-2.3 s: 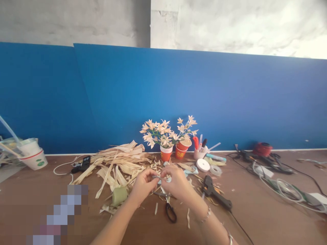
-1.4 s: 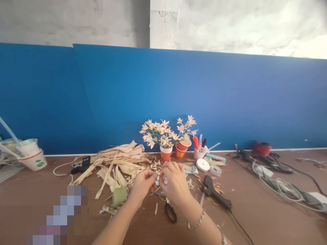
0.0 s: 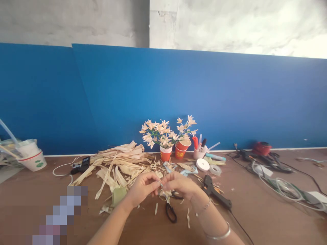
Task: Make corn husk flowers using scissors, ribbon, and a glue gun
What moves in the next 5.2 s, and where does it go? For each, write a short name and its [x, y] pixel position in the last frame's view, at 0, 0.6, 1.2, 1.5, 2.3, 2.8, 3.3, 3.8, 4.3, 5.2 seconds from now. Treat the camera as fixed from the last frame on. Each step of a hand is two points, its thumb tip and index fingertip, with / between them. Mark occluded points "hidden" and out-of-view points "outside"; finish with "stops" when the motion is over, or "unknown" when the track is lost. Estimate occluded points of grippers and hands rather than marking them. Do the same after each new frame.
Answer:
left hand: [162, 182]/[160, 186] [161, 178]/[160, 181] [159, 176]/[157, 180] [159, 176]/[158, 180] [160, 181]/[159, 183] [160, 177]/[158, 181] stops
right hand: [164, 188]/[162, 191] [164, 183]/[163, 185] [162, 183]/[160, 180] [165, 179]/[161, 181] [162, 185]/[160, 188] [162, 181]/[161, 183] [161, 183]/[159, 186] [163, 179]/[160, 182] [160, 182]/[159, 185] [161, 179]/[159, 182]

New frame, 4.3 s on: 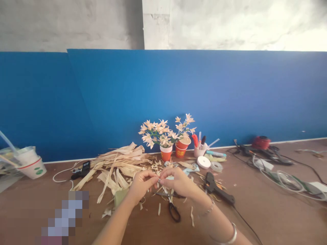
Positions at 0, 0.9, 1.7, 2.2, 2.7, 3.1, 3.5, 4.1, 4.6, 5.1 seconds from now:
right hand: [162, 181]/[160, 185] [163, 179]/[161, 182] [163, 181]/[162, 182] [161, 183]/[161, 185] [161, 187]/[161, 191] [162, 182]/[161, 185] [160, 177]/[159, 181] [163, 179]/[156, 173] [161, 173]/[162, 176] [159, 175]/[159, 173]

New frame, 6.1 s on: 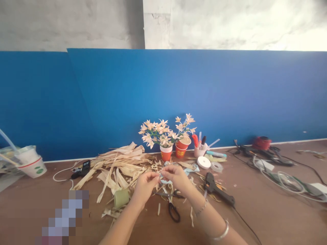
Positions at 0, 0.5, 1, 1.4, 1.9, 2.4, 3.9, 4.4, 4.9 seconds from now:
black hot glue gun: [217, 189] [217, 189] [211, 185] [217, 175] [177, 184] [177, 186] [183, 181] [210, 180] [217, 188]
right hand: [161, 173]/[162, 175] [161, 172]/[161, 174] [208, 183]/[206, 177] [217, 179]/[218, 177] [177, 188]/[180, 190] [178, 189]/[179, 190] [185, 187]/[184, 186] [212, 187]/[210, 178] [173, 178]/[167, 168]

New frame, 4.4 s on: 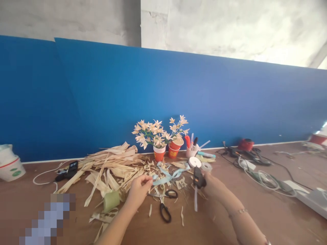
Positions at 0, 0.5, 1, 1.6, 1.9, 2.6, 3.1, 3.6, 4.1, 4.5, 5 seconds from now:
left hand: [152, 181]/[153, 180] [155, 182]/[156, 182] [151, 182]/[154, 182] [150, 182]/[153, 183] [150, 182]/[152, 184] [149, 182]/[151, 186] [149, 184]/[152, 186] [149, 184]/[152, 187] [149, 184]/[151, 187] [150, 185]/[153, 187] [155, 184]/[158, 187]
right hand: [201, 186]/[199, 177] [165, 178]/[160, 169] [153, 179]/[154, 182] [152, 178]/[153, 182] [152, 179]/[154, 183] [151, 177]/[154, 184] [156, 177]/[157, 183] [156, 178]/[157, 183] [154, 176]/[155, 183] [155, 178]/[157, 183] [156, 178]/[158, 182]

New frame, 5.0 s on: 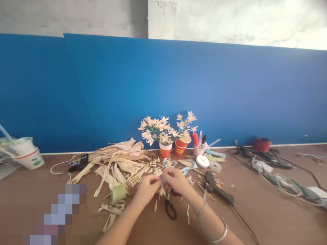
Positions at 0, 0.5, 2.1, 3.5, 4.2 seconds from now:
light blue ribbon with a folded flower end: [163, 179] [162, 178] [151, 167] stops
black-handled scissors: [169, 201] [169, 201] [185, 194] [162, 183] [159, 182]
left hand: [161, 180]/[164, 184] [161, 177]/[161, 181] [149, 168]/[147, 167] [151, 167]/[152, 167] [151, 169]/[154, 167]
right hand: [162, 175]/[164, 179] [162, 175]/[164, 176] [189, 203]/[187, 197] [156, 185]/[157, 180] [153, 187]/[154, 183]

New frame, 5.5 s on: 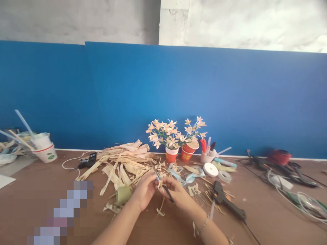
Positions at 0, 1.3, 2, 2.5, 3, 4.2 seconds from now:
light blue ribbon with a folded flower end: [157, 174] [155, 174] [155, 174] [161, 177] [166, 179] [166, 179]
black-handled scissors: [165, 188] [177, 183] [166, 212] [163, 216] stops
left hand: [158, 175]/[157, 177] [153, 171]/[153, 168] [156, 174]/[157, 172] [163, 178]/[160, 181] [166, 181]/[164, 180] [165, 181]/[165, 184]
right hand: [159, 190]/[159, 187] [172, 185]/[175, 179] [175, 219]/[167, 198] [169, 185]/[167, 178] [173, 184]/[168, 185] [166, 186]/[165, 189]

